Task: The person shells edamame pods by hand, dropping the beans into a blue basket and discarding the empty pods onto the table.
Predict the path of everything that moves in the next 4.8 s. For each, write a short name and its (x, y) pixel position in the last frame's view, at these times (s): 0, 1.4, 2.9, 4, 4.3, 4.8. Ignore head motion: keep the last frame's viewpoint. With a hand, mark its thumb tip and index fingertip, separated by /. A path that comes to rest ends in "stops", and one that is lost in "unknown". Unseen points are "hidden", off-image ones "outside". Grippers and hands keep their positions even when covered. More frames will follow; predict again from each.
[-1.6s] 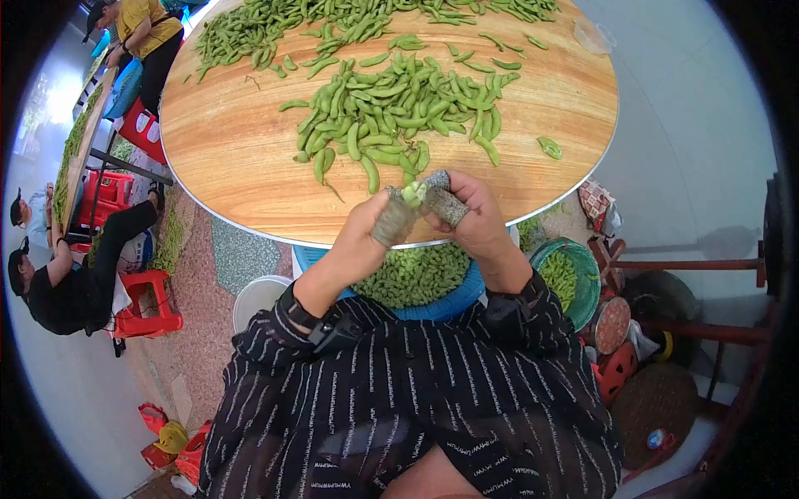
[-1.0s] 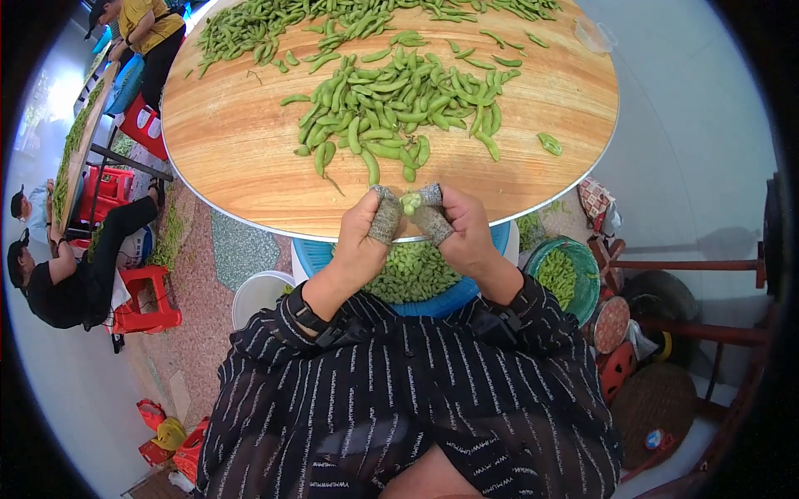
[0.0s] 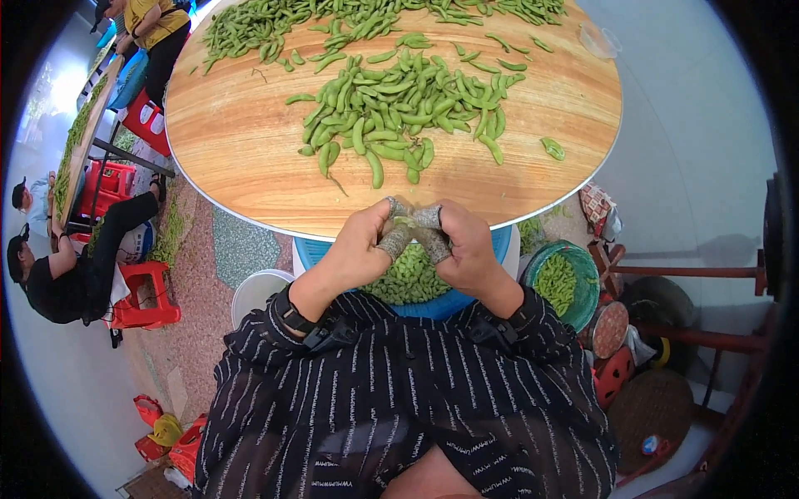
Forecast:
green edamame pod: (408, 221) (413, 216) (507, 165) stops
green edamame pod: (376, 170) (376, 170) (406, 190) (417, 196) (414, 211) (411, 201)
left hand: (404, 235)/(412, 218) (403, 223)/(411, 208) (393, 204)/(387, 197) (419, 213)/(409, 198) (393, 188)/(415, 211) (408, 210)/(409, 195)
right hand: (428, 234)/(421, 220) (429, 228)/(427, 217) (417, 206)/(406, 190) (430, 206)/(423, 205) (430, 214)/(424, 211) (433, 228)/(436, 219)

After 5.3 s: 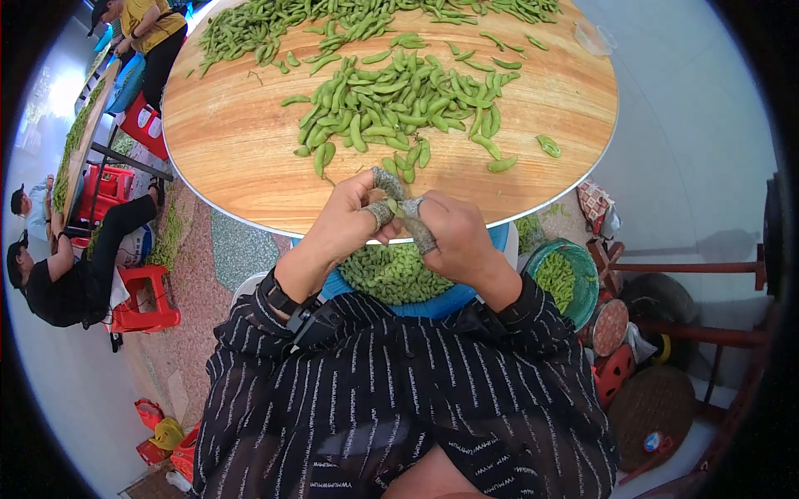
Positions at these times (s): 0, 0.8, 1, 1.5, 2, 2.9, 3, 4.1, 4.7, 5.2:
green edamame pod: (396, 207) (449, 187) (504, 159) (501, 150) stops
green edamame pod: (390, 166) (390, 166) (390, 166) (393, 170) (417, 191) (407, 195) (406, 194) (451, 189) (542, 149) (542, 149)
green edamame pod: (357, 133) (357, 133) (357, 133) (357, 133) (357, 133) (357, 133) (357, 133) (357, 133) (355, 127) (396, 180)
left hand: (396, 204)/(404, 191) (409, 230)/(418, 217) (411, 255)/(428, 243) (396, 177)/(393, 170) (400, 196)/(400, 197) (385, 183)/(397, 207) (381, 176)/(397, 205) (406, 242)/(418, 220) (360, 138)/(347, 121) (386, 194)/(386, 188)
right hand: (424, 234)/(424, 221) (461, 199)/(455, 190) (517, 173)/(512, 162) (457, 202)/(451, 182) (431, 205)/(420, 201) (421, 210)/(411, 197) (421, 210)/(412, 197) (464, 198)/(461, 186) (474, 199)/(476, 174) (414, 212)/(399, 195)

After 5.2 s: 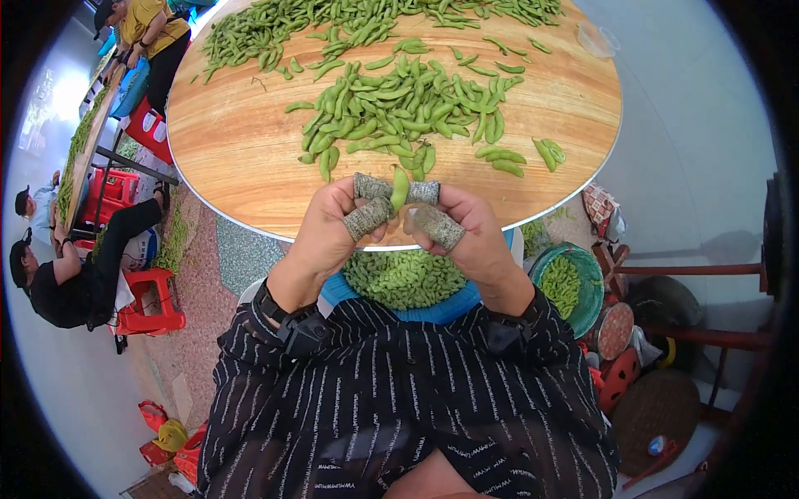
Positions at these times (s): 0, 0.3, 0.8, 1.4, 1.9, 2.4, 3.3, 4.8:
green edamame pod: (399, 188) (411, 203) (414, 202) (419, 210) (410, 214) (411, 220) (407, 217) (420, 208)
left hand: (389, 202)/(390, 196) (398, 215)/(399, 210) (402, 225)/(393, 203) (412, 231)/(410, 226) (420, 235)/(410, 210) (398, 206)/(416, 221) (401, 226)/(407, 219) (403, 239)/(408, 211)
right hand: (417, 220)/(403, 203) (423, 220)/(411, 211) (425, 221)/(413, 210) (423, 226)/(416, 215) (423, 222)/(414, 216) (421, 233)/(415, 225) (424, 230)/(424, 222) (435, 224)/(430, 207)

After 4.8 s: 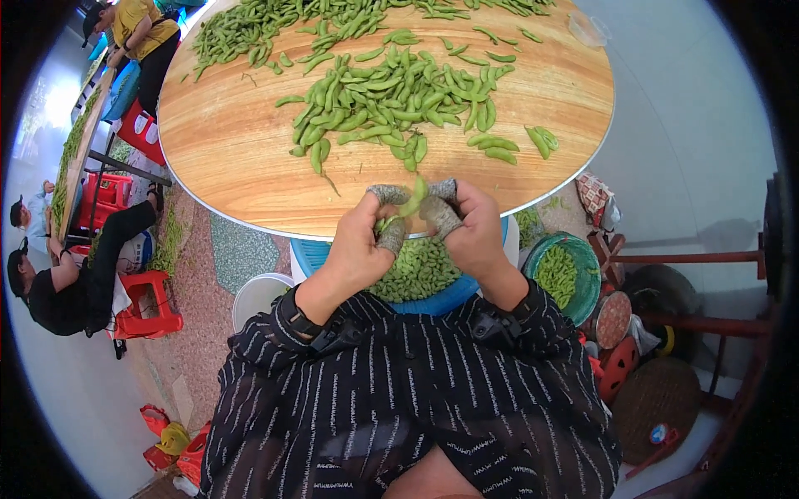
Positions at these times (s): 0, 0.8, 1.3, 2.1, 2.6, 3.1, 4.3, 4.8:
green edamame pod: (413, 198) (479, 129) stops
green edamame pod: (316, 158) (315, 171) (328, 184) (406, 194) (406, 204) (418, 208) (412, 195) (415, 194)
small green edamame pod: (325, 150) (325, 150) (337, 170) (346, 159) stops
left hand: (397, 230)/(401, 201) (320, 172)/(328, 158) (310, 184)/(316, 172) (387, 223)/(388, 203) (381, 227)/(388, 203) (389, 230)/(400, 208) (398, 224)/(393, 207) (395, 223)/(390, 210)
right hand: (429, 214)/(423, 197) (464, 193)/(462, 174) (436, 212)/(431, 192) (426, 201)/(412, 191) (417, 206)/(411, 206) (427, 221)/(418, 219) (422, 211)/(412, 207) (426, 213)/(414, 208)

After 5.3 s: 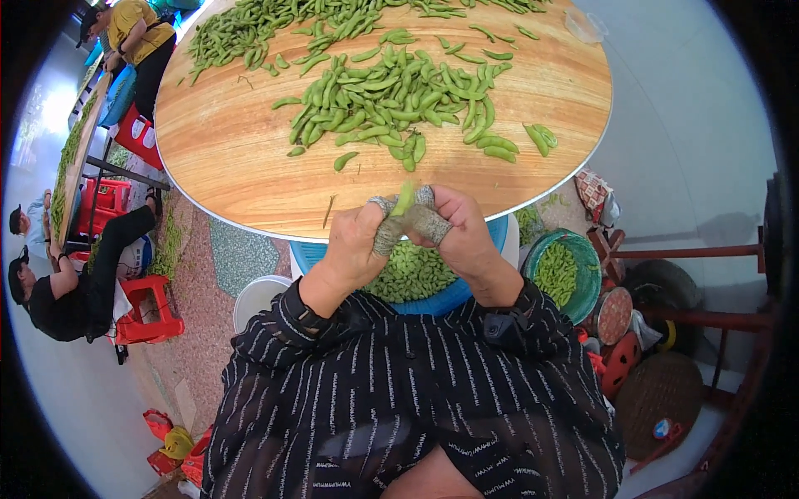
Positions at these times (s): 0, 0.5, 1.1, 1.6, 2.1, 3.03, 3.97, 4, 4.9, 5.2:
green edamame pod: (404, 198) (403, 195) (404, 202) (408, 206) (398, 215) (395, 219) (386, 210) (386, 210) (391, 218) (391, 222)
left hand: (402, 228)/(393, 214) (405, 202)/(397, 200) (403, 216)/(404, 199) (406, 220)/(409, 203) (401, 224)/(402, 210) (397, 234)/(397, 212) (395, 221)/(392, 200) (395, 220)/(392, 200) (400, 230)/(401, 209) (405, 237)/(408, 210)
right hand: (410, 216)/(401, 210) (416, 219)/(407, 208) (411, 220)/(404, 208) (418, 213)/(412, 205) (409, 226)/(408, 221) (409, 228)/(409, 225) (431, 232)/(411, 207) (431, 235)/(409, 209) (425, 240)/(421, 230) (427, 238)/(417, 229)

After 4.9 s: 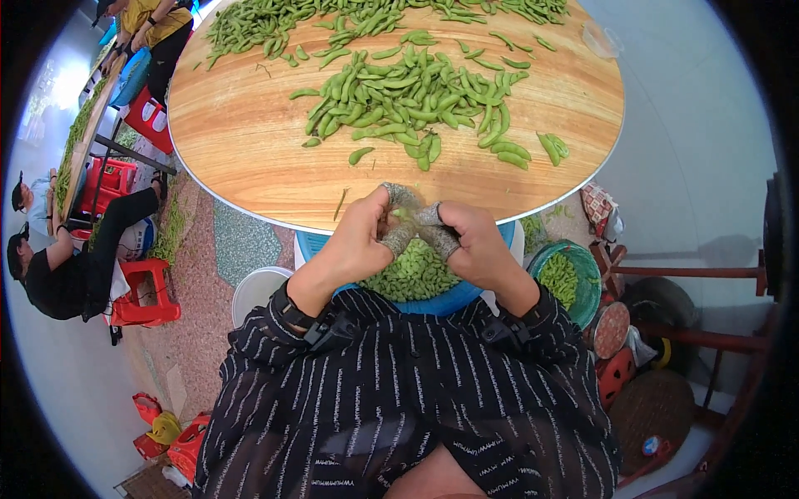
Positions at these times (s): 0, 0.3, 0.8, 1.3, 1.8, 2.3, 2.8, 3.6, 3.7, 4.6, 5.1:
green edamame pod: (403, 215) (403, 219) (415, 211) (416, 221) (412, 213) (411, 223) (412, 226) (496, 169) (513, 156) (504, 170) (504, 170)
small green edamame pod: (360, 155) (360, 155) (360, 155) (360, 155) (360, 155) (360, 155) (360, 155) (360, 155) (360, 155) (416, 198) (421, 207)
left hand: (411, 228)/(414, 206) (416, 235)/(420, 208) (406, 226)/(407, 205) (414, 231)/(417, 208) (408, 225)/(408, 205) (410, 232)/(412, 210) (412, 232)/(411, 210) (409, 262)/(419, 246) (410, 257)/(417, 239) (404, 220)/(404, 204) (405, 232)/(404, 213)
right hand: (436, 239)/(432, 229) (437, 237)/(428, 227) (432, 229)/(430, 221) (433, 238)/(423, 232) (432, 242)/(423, 219) (429, 238)/(424, 229) (428, 239)/(434, 235) (504, 181)/(499, 171) (528, 173)/(524, 159) (426, 219)/(419, 218) (431, 225)/(421, 223)

